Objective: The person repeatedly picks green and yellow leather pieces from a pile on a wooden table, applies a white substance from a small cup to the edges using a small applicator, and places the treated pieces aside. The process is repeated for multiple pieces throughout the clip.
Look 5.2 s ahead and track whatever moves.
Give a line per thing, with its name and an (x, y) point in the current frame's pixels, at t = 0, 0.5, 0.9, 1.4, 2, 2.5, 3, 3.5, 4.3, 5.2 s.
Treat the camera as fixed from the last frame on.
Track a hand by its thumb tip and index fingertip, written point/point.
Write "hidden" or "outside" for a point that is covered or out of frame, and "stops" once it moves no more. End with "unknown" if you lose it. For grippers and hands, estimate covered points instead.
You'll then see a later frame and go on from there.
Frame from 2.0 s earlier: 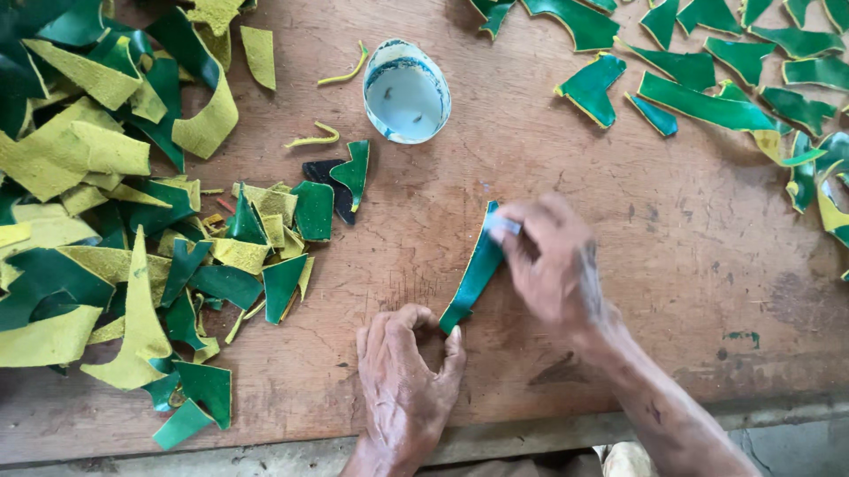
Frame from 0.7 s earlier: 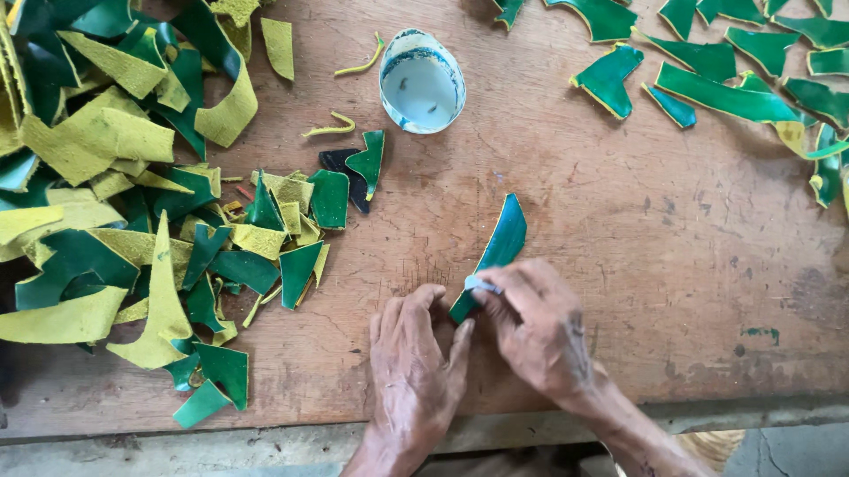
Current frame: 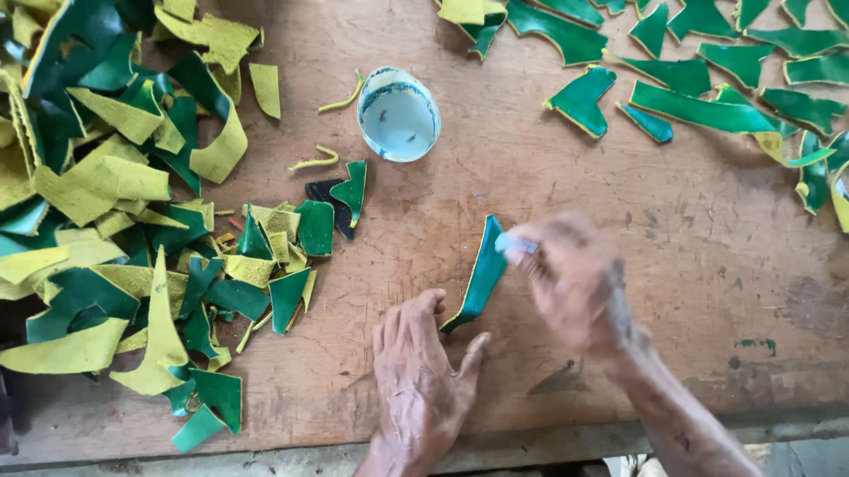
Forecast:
small pale blue applicator: (515, 245) (502, 203) (512, 220) (502, 201) (487, 257) (505, 237) (482, 243) (512, 237) (509, 262) (585, 316)
blade-shaped teal-green leather strip: (480, 276) (488, 261) (485, 259) (483, 258) (475, 266) (479, 262) (470, 273) (479, 264) (481, 265) (605, 246)
left hand: (480, 340)/(439, 292) (473, 319)/(457, 284) (464, 312)/(455, 280) (464, 313)/(453, 285) (463, 311)/(452, 282) (464, 313)/(447, 280) (460, 318)/(448, 284) (459, 313)/(448, 287) (460, 312)/(450, 283) (564, 282)/(570, 252)
right hand: (505, 253)/(509, 239) (496, 206)/(499, 194) (509, 217)/(511, 203) (499, 204)/(503, 192) (482, 264)/(488, 248) (500, 243)/(504, 228) (477, 248)/(481, 231) (505, 246)/(511, 233) (502, 270)/(508, 250) (582, 316)/(596, 298)

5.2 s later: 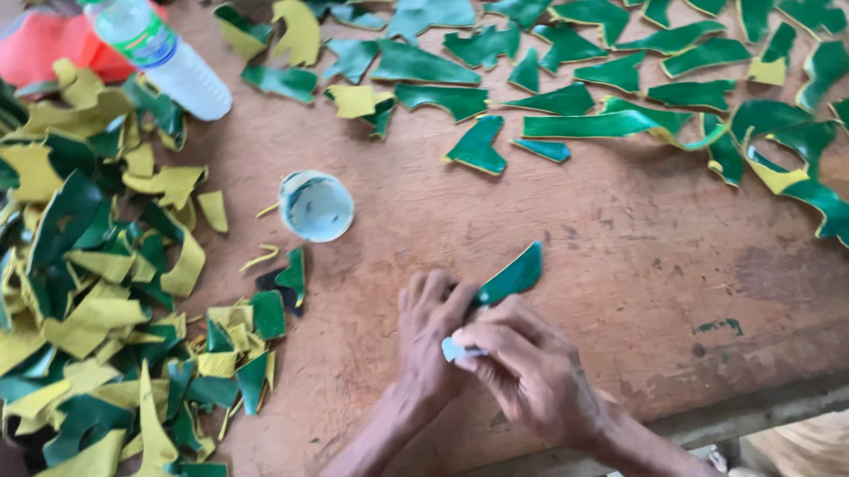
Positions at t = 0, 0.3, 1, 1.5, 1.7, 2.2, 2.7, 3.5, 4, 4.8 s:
small pale blue applicator: (460, 350) (553, 364) (561, 344) (435, 367) (395, 377) (396, 365) (442, 339) (355, 329) (348, 360) (349, 391)
blade-shaped teal-green leather strip: (512, 277) (639, 196) (607, 180) stops
pointed triangular green leather piece: hidden hidden hidden hidden hidden outside (345, 341) (348, 373) (343, 388) (346, 379)
left hand: (485, 317)/(481, 289) (592, 210)/(602, 187) (554, 247)/(570, 211) (339, 375)/(330, 363) (120, 407)/(108, 388) outside (390, 413)/(347, 356) (337, 443)/(327, 402) (330, 434)/(317, 431) (326, 445)/(299, 433)
right hand: (463, 350)/(463, 332) (545, 367)/(559, 348) (551, 341)/(567, 320) (436, 368)/(436, 347) (392, 375)/(392, 359) (397, 370)/(400, 350) (439, 341)/(449, 319) (358, 345)/(349, 332) (345, 367)/(342, 355) (373, 400)/(337, 402)

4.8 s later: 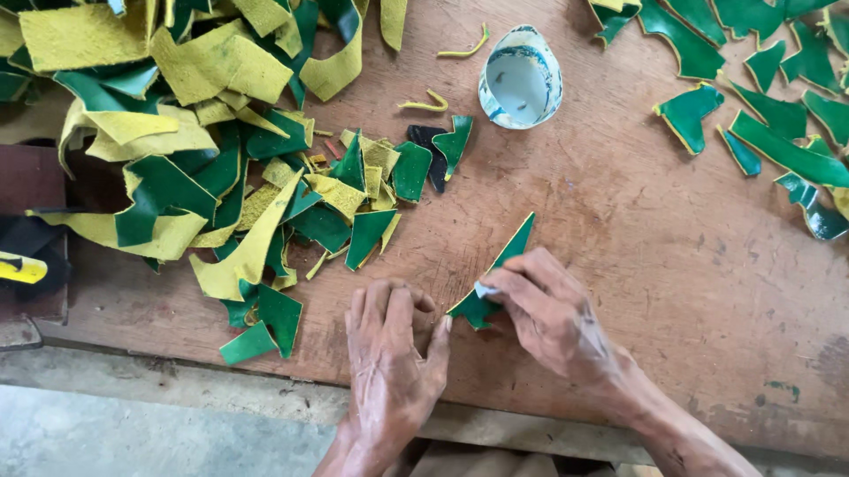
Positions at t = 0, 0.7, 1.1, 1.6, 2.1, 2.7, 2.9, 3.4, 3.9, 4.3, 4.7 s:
small pale blue applicator: (487, 290) (487, 324) (493, 300) (518, 240) (490, 291) (536, 212) (557, 203) (560, 167) (557, 177) (592, 272) (678, 333)
pointed triangular green leather piece: (494, 278) (497, 285) (498, 272) (492, 278) (500, 263) (494, 271) (495, 269) (497, 269) (491, 271) (491, 259) (603, 274)
left hand: (441, 331)/(428, 310) (454, 324)/(440, 277) (457, 322)/(445, 278) (457, 318)/(440, 283) (455, 314)/(438, 281) (455, 316)/(438, 284) (454, 315)/(437, 280) (456, 315)/(436, 281) (455, 316)/(440, 284) (492, 313)/(471, 252) (595, 303)/(623, 257)
right hand: (504, 308)/(477, 296) (507, 318)/(486, 312) (501, 301)/(497, 286) (513, 245)/(517, 235) (493, 298)/(494, 281) (530, 216)/(535, 206) (548, 209)/(556, 200) (551, 165)/(559, 159) (548, 180)/(558, 171) (591, 272)/(598, 261) (670, 337)/(692, 325)

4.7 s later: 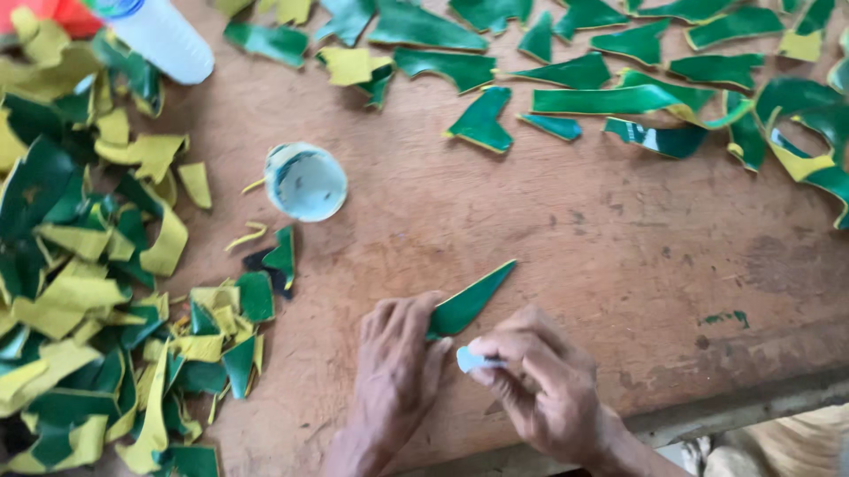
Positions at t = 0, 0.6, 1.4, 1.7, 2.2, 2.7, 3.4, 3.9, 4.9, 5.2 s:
small pale blue applicator: (478, 359) (599, 368) (597, 337) (529, 343) (439, 360) (428, 357) (489, 312) (446, 313) (406, 318) (392, 296)
pointed triangular green leather piece: (464, 305) (633, 196) (622, 188) stops
small V-shaped green leather piece: (60, 413) (60, 413) (60, 413) (60, 413) (60, 413) (11, 407) (344, 314) (379, 298) (391, 308) (394, 313)
left hand: (443, 344)/(437, 297) (577, 210)/(620, 165) (553, 267)/(569, 247) (439, 304)/(415, 320) (98, 389)/(58, 377) outside (390, 383)/(348, 321) (387, 381)/(400, 339) (348, 375)/(362, 332) (351, 372)/(361, 329)
right hand: (476, 364)/(483, 347) (593, 370)/(606, 352) (588, 334)/(608, 325) (522, 341)/(537, 326) (440, 357)/(439, 340) (426, 354)/(430, 339) (484, 310)/(496, 296) (440, 317)/(449, 301) (418, 331)/(404, 324) (395, 306)/(388, 298)

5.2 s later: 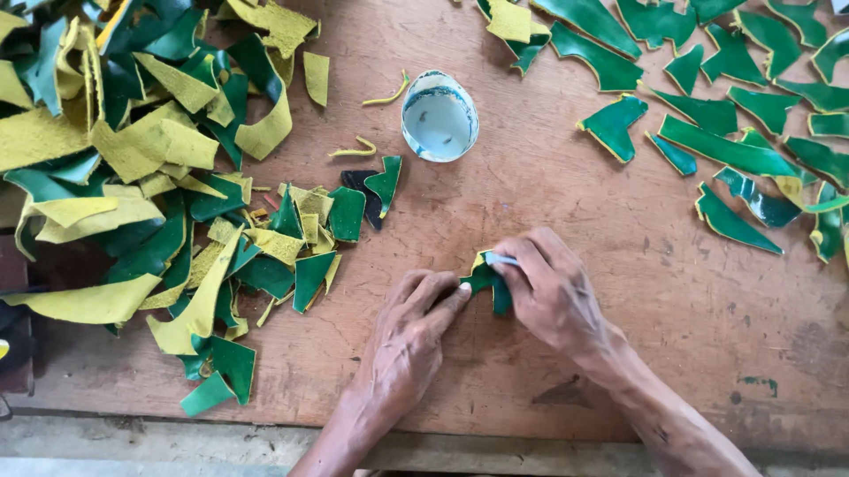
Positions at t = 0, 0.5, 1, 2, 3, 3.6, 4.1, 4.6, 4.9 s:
small pale blue applicator: (500, 260) (487, 254) (536, 269) (477, 337) (540, 355) (502, 312) (527, 375) (513, 357) (505, 355)
small V-shaped green leather piece: (487, 277) (476, 282) (504, 299) (506, 294) (503, 297) (503, 298) (508, 300) (518, 303) (520, 299)
left hand: (438, 322)/(465, 283) (449, 315)/(451, 298) (476, 350)/(481, 320) (402, 312)/(399, 289) (478, 346)/(470, 278) (449, 336)/(446, 274) (465, 332)/(457, 267) (491, 319)/(511, 244) (493, 317)/(513, 239)
right hand: (498, 271)/(499, 261) (487, 270)/(488, 259) (527, 273)/(534, 261) (490, 340)/(485, 326) (549, 358)/(539, 346) (497, 319)/(502, 303) (531, 376)/(528, 364) (528, 360)/(517, 343) (523, 353)/(504, 342)

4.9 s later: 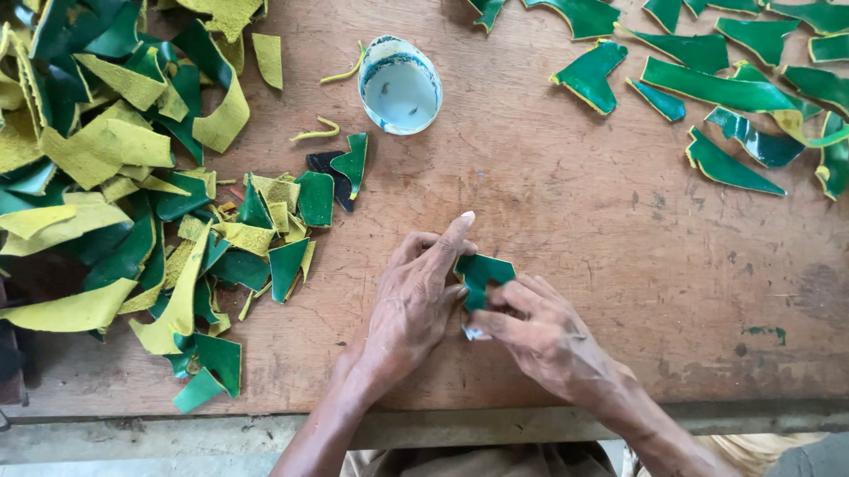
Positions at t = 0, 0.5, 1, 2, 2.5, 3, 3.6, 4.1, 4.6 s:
small pale blue applicator: (476, 331) (526, 340) (668, 381) (764, 350) (596, 321) (523, 312) (506, 309) (528, 306) (592, 285)
small V-shaped green leather piece: (482, 273) (489, 276) (742, 276) outside hidden hidden hidden hidden hidden
large notched green and yellow leather piece: (72, 223) (72, 223) (72, 223) (72, 223) (72, 223) (72, 223) (8, 193) (193, 263) (430, 281)
left hand: (462, 294)/(468, 212) (465, 307)/(468, 222) (679, 289)/(731, 236) (746, 257)/(763, 251) (495, 285)/(475, 293) (105, 255)/(86, 255) (62, 198)/outside (150, 308)/(127, 306) (402, 320)/(418, 294)
right hand: (496, 328)/(473, 319) (534, 345)/(530, 334) (661, 382)/(689, 373) (747, 348)/(782, 331) (589, 319)/(607, 299) (521, 308)/(523, 289) (504, 306)/(509, 283) (521, 307)/(537, 283) (577, 285)/(602, 263)

